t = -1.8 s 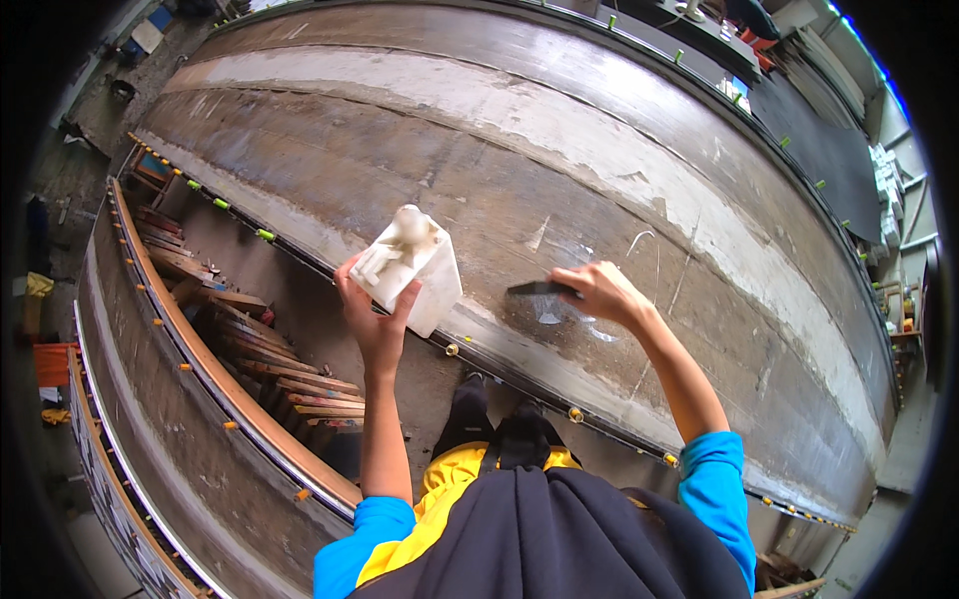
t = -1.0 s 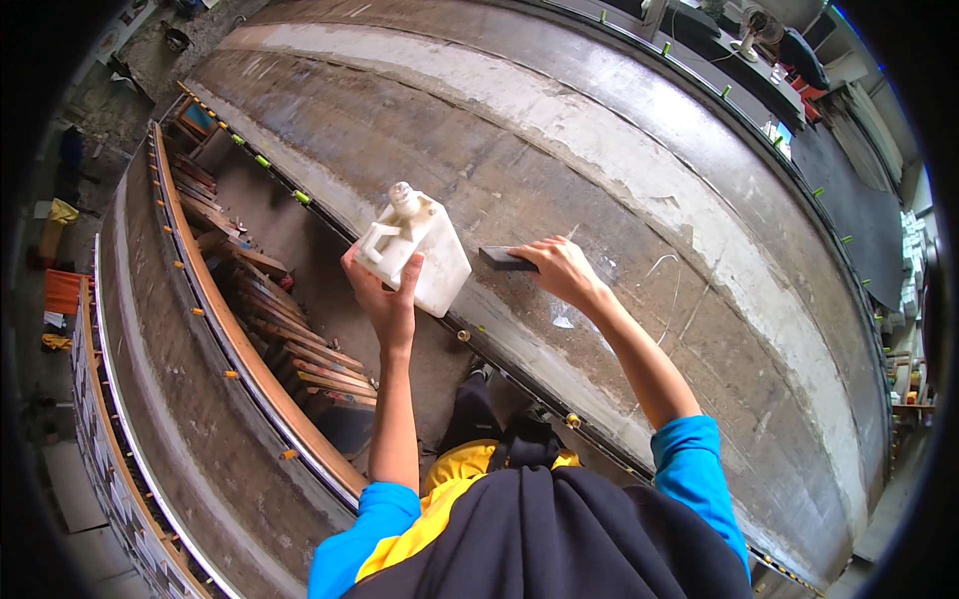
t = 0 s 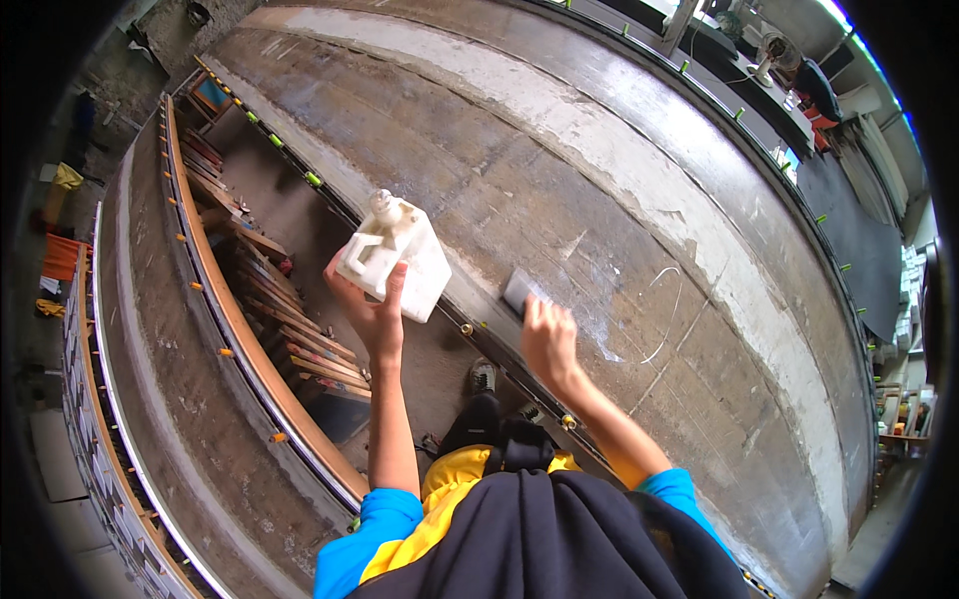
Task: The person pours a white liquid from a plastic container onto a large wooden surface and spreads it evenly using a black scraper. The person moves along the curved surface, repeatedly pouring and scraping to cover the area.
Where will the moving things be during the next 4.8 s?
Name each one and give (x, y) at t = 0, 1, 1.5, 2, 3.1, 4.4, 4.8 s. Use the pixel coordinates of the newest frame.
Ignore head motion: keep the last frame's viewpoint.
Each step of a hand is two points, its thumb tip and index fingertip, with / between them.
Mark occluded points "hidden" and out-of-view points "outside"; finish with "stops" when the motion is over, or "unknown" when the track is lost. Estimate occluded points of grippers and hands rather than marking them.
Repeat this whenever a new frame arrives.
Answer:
white plastic jug: (394, 256) (393, 300) (419, 372) (483, 370) (524, 268) (527, 200) (533, 204)
black flat scraper: (524, 295) (555, 338) (570, 311) (605, 318) (629, 328) (647, 256) (655, 244)
left hand: (405, 263)/(354, 246) (403, 310)/(344, 296) (429, 386)/(360, 374) (485, 385)/(414, 363) (527, 277)/(477, 241) (528, 213)/(491, 174) (532, 217)/(497, 176)
right hand: (540, 312)/(544, 297) (578, 342)/(566, 332) (599, 311)/(585, 310) (631, 327)/(618, 318) (630, 334)/(642, 299) (647, 280)/(642, 254) (670, 263)/(666, 245)

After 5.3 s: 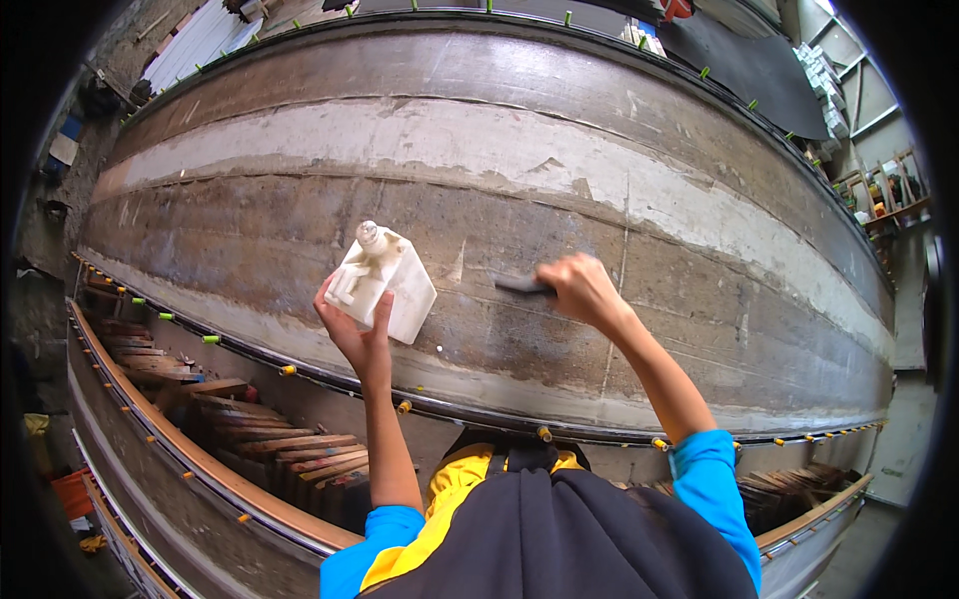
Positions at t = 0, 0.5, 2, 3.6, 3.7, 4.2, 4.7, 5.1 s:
white plastic jug: (382, 280) (370, 305) (300, 373) (322, 371) (342, 377) (426, 410) (494, 396) (517, 356)
black flat scraper: (524, 285) (507, 339) (404, 322) (518, 356) (507, 341) (559, 359) (591, 360) (583, 238)
left hand: (386, 293)/(333, 278) (378, 318)/(319, 315) (315, 381)/(276, 397) (339, 378)/(290, 400) (360, 381)/(305, 403) (446, 416)/(382, 435) (511, 403)/(446, 416) (534, 368)/(463, 359)
right hand: (546, 283)/(549, 286) (525, 316)/(525, 321) (423, 307)/(411, 302) (519, 329)/(515, 337) (519, 321)/(520, 324) (574, 341)/(574, 343) (606, 347)/(605, 346) (610, 238)/(604, 234)

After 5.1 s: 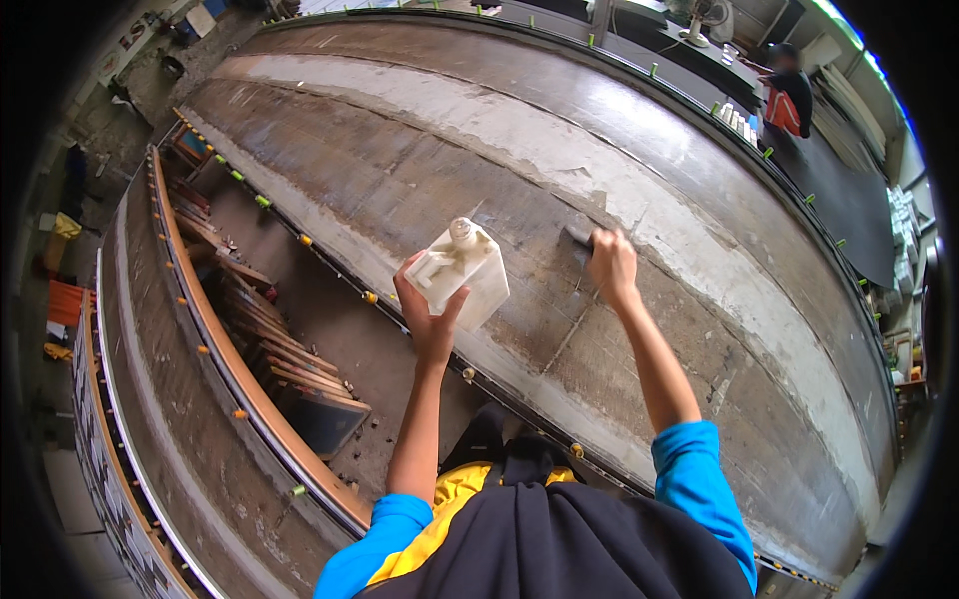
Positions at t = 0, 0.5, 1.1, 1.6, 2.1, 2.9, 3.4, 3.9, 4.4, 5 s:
white plastic jug: (460, 273) (436, 251) (404, 252) (381, 252) (384, 247) (359, 222) (384, 225) (421, 233) (436, 258) (409, 299)
black flat scraper: (580, 238) (566, 207) (528, 233) (475, 217) (538, 232) (587, 262) (584, 251) (582, 259) (570, 275) (507, 266)
left hand: (469, 288)/(418, 256) (444, 265)/(398, 239) (408, 265)/(362, 252) (389, 264)/(347, 252) (388, 258)/(343, 251) (364, 226)/(325, 232) (388, 234)/(348, 233) (427, 243)/(383, 230) (441, 270)/(390, 259) (420, 305)/(368, 313)
right hand: (604, 245)/(601, 241) (587, 218)/(588, 215) (526, 221)/(554, 198) (479, 203)/(509, 192) (540, 219)/(576, 203) (592, 244)/(625, 242) (594, 238)/(620, 240) (591, 245)/(619, 247) (580, 263)/(609, 256) (520, 277)/(505, 268)

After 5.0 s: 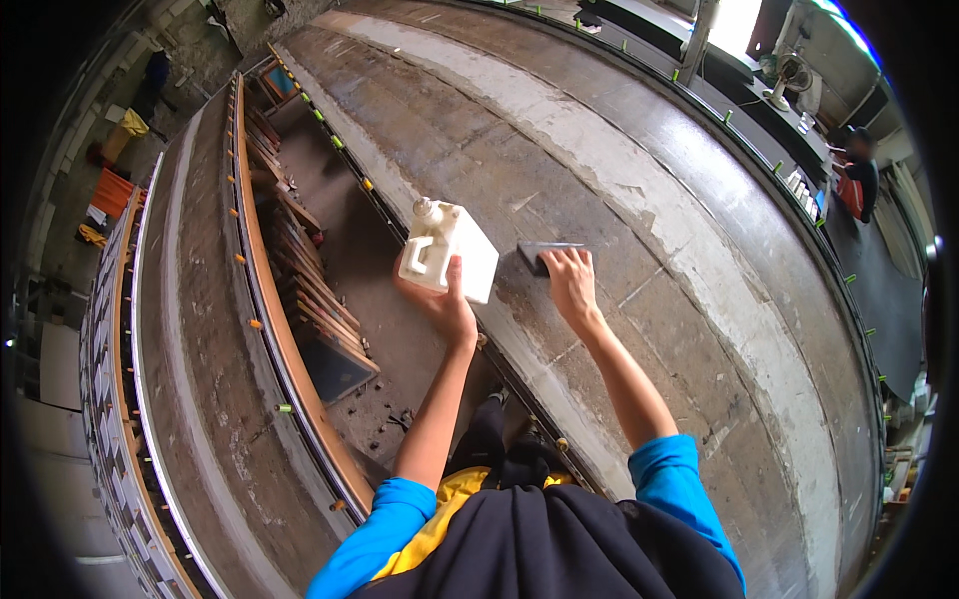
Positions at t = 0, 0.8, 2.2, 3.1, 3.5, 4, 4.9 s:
white plastic jug: (448, 250) (438, 246) (595, 263) (669, 294) (634, 264) (577, 204) (535, 179)
black flat scraper: (547, 256) (523, 284) (728, 481) (734, 516) (719, 440) (696, 349) (676, 285)
left hand: (456, 256)/(408, 253) (449, 256)/(400, 248) (625, 287)/(649, 280) (685, 331)/(713, 321) (644, 285)/(651, 236) (576, 213)/(566, 172) (534, 186)/(518, 151)
right hand: (557, 270)/(545, 257) (543, 288)/(531, 278) (721, 500)/(735, 484) (730, 530)/(740, 527) (725, 446)/(746, 447) (681, 365)/(711, 357) (666, 300)/(687, 286)

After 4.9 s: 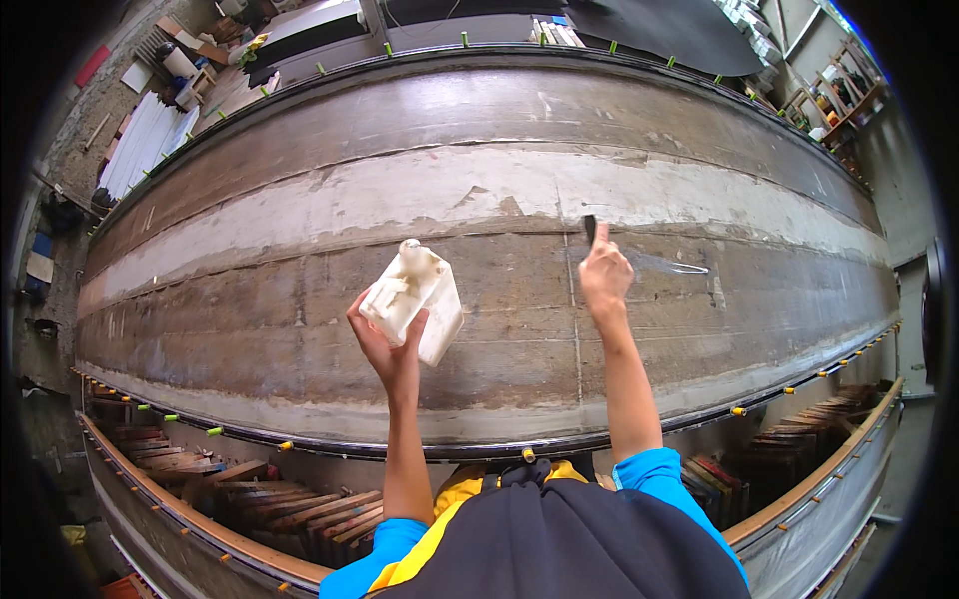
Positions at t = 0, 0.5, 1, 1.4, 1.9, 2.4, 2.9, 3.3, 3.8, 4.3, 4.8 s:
white plastic jug: (415, 301) (410, 302) (392, 323) (422, 323) (418, 326) (437, 314) (476, 318) (497, 314) (483, 300) (442, 297) (408, 307)
black flat scraper: (590, 235) (511, 267) (545, 252) (608, 233) (522, 263) (515, 245) (726, 266) (681, 244) (641, 238) (581, 256) (576, 317)
left hand: (425, 309)/(370, 291) (419, 309)/(363, 290) (404, 332)/(349, 314) (427, 338)/(372, 315) (429, 336)/(372, 315) (441, 327)/(386, 303) (471, 327)/(412, 297) (494, 326)/(433, 296) (488, 318)/(431, 280) (451, 323)/(404, 277) (416, 326)/(370, 285)
right hand: (595, 255)/(598, 226) (518, 262)/(533, 223) (563, 270)/(555, 241) (624, 251)/(617, 228) (552, 275)/(537, 247) (536, 265)/(528, 230) (722, 280)/(735, 270) (678, 266)/(686, 253) (645, 265)/(649, 249) (587, 271)/(590, 249) (593, 333)/(583, 315)

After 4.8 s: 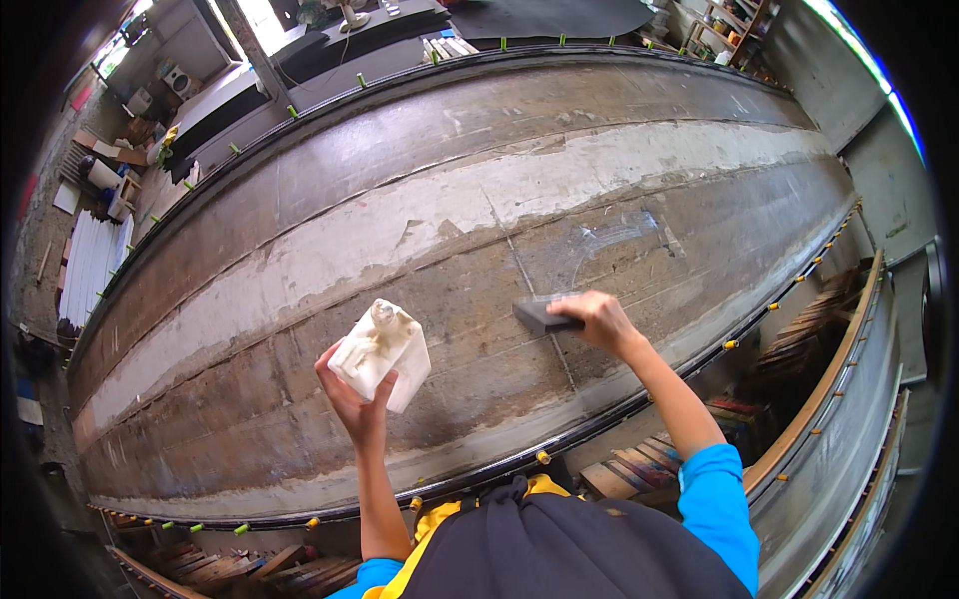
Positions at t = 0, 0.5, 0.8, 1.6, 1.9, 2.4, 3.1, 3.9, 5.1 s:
white plastic jug: (382, 355) (414, 344) (438, 340) (446, 347) (442, 335) (459, 310) (476, 304) (429, 319) (403, 333)
black flat scraper: (547, 313) (556, 339) (605, 250) (604, 249) (609, 235) (616, 230) (600, 231) (628, 199) (545, 246)
left hand: (395, 371)/(339, 345) (419, 362)/(365, 339) (447, 354)/(387, 334) (449, 355)/(386, 348) (443, 346)/(380, 340) (460, 323)/(401, 316) (483, 313)/(425, 299) (434, 331)/(377, 316) (416, 343)/(359, 324)
right hand: (568, 323)/(552, 310) (577, 345)/(566, 339) (608, 257)/(604, 247) (615, 258)/(610, 241) (612, 242)/(608, 211) (620, 217)/(628, 200) (603, 217)/(615, 202) (639, 215)/(637, 201) (562, 262)/(558, 237)

